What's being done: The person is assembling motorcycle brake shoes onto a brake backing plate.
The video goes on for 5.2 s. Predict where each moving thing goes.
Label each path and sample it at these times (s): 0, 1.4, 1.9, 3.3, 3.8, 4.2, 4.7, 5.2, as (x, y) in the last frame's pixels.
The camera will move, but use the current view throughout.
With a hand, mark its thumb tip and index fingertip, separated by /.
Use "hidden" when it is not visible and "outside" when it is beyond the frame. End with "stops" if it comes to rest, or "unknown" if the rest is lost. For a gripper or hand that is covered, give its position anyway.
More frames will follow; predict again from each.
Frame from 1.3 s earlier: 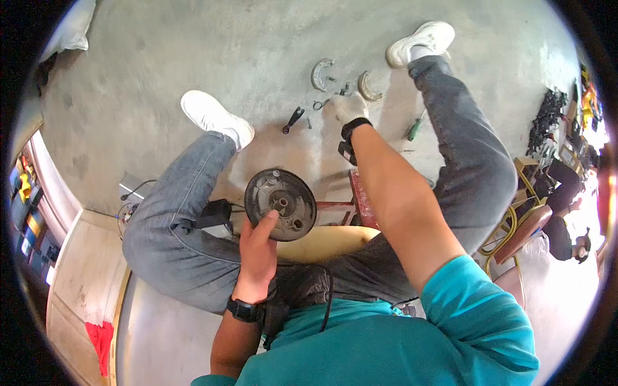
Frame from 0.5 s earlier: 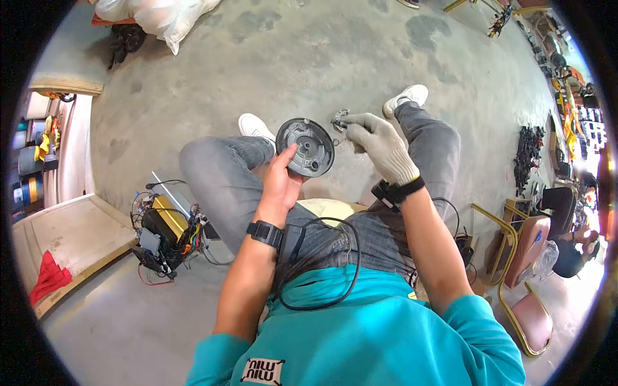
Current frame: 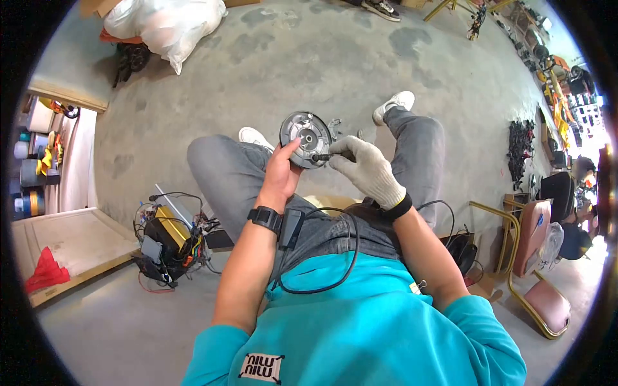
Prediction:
round metal brake backing plate: (306, 139) (313, 143) (311, 143) (324, 142) (338, 127) (329, 121) (324, 148) (315, 142)
small metal brake cam shaft: (322, 157) (325, 163) (322, 161) (321, 163) (328, 145) (328, 141) (331, 167) (325, 162)
left hand: (293, 137)/(304, 131) (301, 139)/(310, 135) (298, 138)/(306, 135) (280, 128)/(317, 127) (315, 144)/(297, 127) (315, 148)/(302, 133) (292, 130)/(321, 136) (284, 127)/(309, 126)
right hand: (335, 161)/(334, 151) (328, 169)/(327, 154) (327, 163)/(329, 151) (345, 142)/(337, 155) (356, 130)/(345, 139) (345, 124)/(335, 131) (341, 133)/(334, 143) (370, 121)/(357, 127)

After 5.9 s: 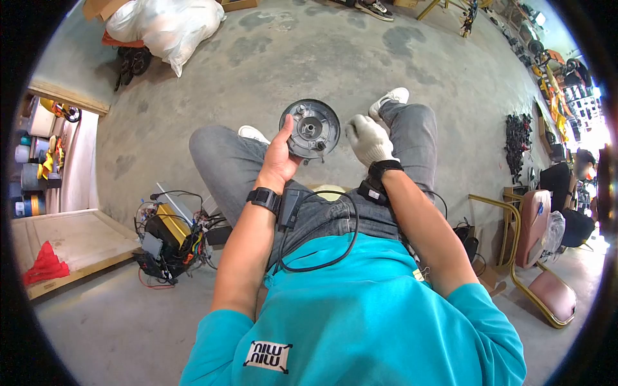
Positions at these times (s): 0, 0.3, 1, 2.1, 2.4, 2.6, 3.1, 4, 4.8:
round metal brake backing plate: (310, 128) (307, 127) (312, 132) (318, 137) (318, 137) (319, 137) (326, 138) (322, 137) hidden
small metal brake cam shaft: (320, 146) (318, 145) (319, 151) (322, 158) (323, 155) (323, 157) (330, 160) (326, 156) (333, 157)
right hand: (347, 128)/(352, 126) (342, 132)/(346, 128) (331, 149)/(326, 134) (327, 160)/(323, 147) (345, 138)/(349, 130) (353, 134)/(352, 137) (346, 140)/(342, 150) (337, 152)/(336, 138) (324, 163)/(322, 152)

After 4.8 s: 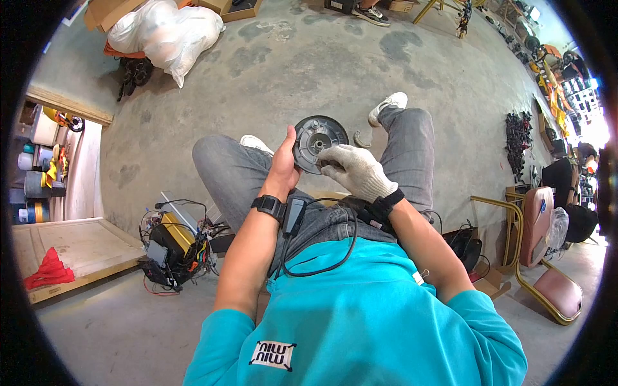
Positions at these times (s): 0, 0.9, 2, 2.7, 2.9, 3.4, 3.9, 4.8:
round metal brake backing plate: hidden (316, 141) (307, 71) (306, 91) (308, 95) stops
silver curved brake shoe: hidden hidden (327, 134) (327, 134) (327, 134) (327, 134) (329, 131) (293, 84)
small metal brake cam shaft: (322, 163) (319, 161) (312, 92) (310, 109) stops
right hand: (325, 170)/(322, 160) (347, 146)/(346, 150) (326, 88)/(325, 93) (319, 108)/(319, 111) (321, 111)/(320, 115) (333, 115)/(334, 120) (322, 138)/(334, 137) (289, 94)/(298, 91)

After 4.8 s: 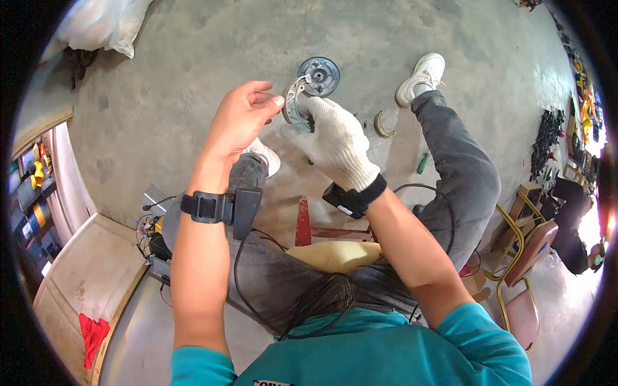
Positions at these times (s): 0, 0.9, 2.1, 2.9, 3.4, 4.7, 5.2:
silver curved brake shoe: (291, 101) (282, 104) (280, 104) (270, 91) (294, 92) (302, 88) (301, 89)
tan curved brake shoe: (380, 125) (380, 125) (383, 121) (392, 57) (375, 75) (363, 89) (363, 89)
left hand: (280, 98)/(270, 86) (281, 88)/(287, 89) (280, 90)/(288, 91) (256, 85)/(277, 59) (284, 82)/(305, 65) (298, 80)/(301, 67) (299, 79)/(304, 66)
right hand: (284, 128)/(301, 113) (358, 127)/(357, 132) (380, 123)/(383, 124) (393, 60)/(375, 61) (382, 59)/(360, 61) (364, 69)/(351, 77) (362, 71)/(349, 78)

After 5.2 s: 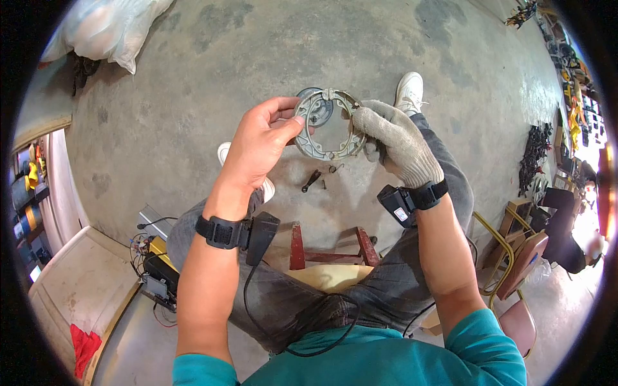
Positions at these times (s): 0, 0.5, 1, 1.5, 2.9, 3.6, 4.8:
silver curved brake shoe: (301, 125) (300, 122) (302, 106) (301, 103) (313, 99) (348, 91) (365, 115)
tan curved brake shoe: (356, 125) (355, 122) (359, 114) (357, 115) (305, 155) (298, 171) (365, 233)
left hand: (301, 117)/(304, 104) (300, 109)/(305, 98) (308, 114)/(307, 89) (296, 106)/(297, 95) (283, 94)/(302, 88) (321, 107)/(306, 122) (430, 254)/(426, 225)
right hand: (357, 111)/(344, 116) (357, 111)/(343, 114) (360, 110)/(346, 107) (356, 114)/(344, 113) (327, 144)/(317, 134) (361, 114)/(350, 117) (345, 142)/(350, 144)

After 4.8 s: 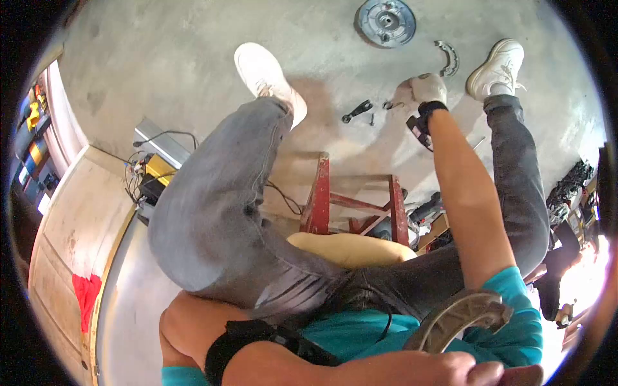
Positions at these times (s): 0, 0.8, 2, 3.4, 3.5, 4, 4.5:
tan curved brake shoe: (459, 317) outside (374, 332) (377, 332) (379, 334) (369, 331) (361, 334)
small dark brake spring: hidden (462, 244) (405, 325) (408, 328) (409, 327) (393, 323) (391, 320)
right hand: (414, 77)/(418, 81) (473, 285)/(462, 259) (409, 346)/(411, 333) (408, 351)/(407, 337) (408, 348)/(406, 338) (397, 350)/(395, 332) (401, 345)/(392, 326)

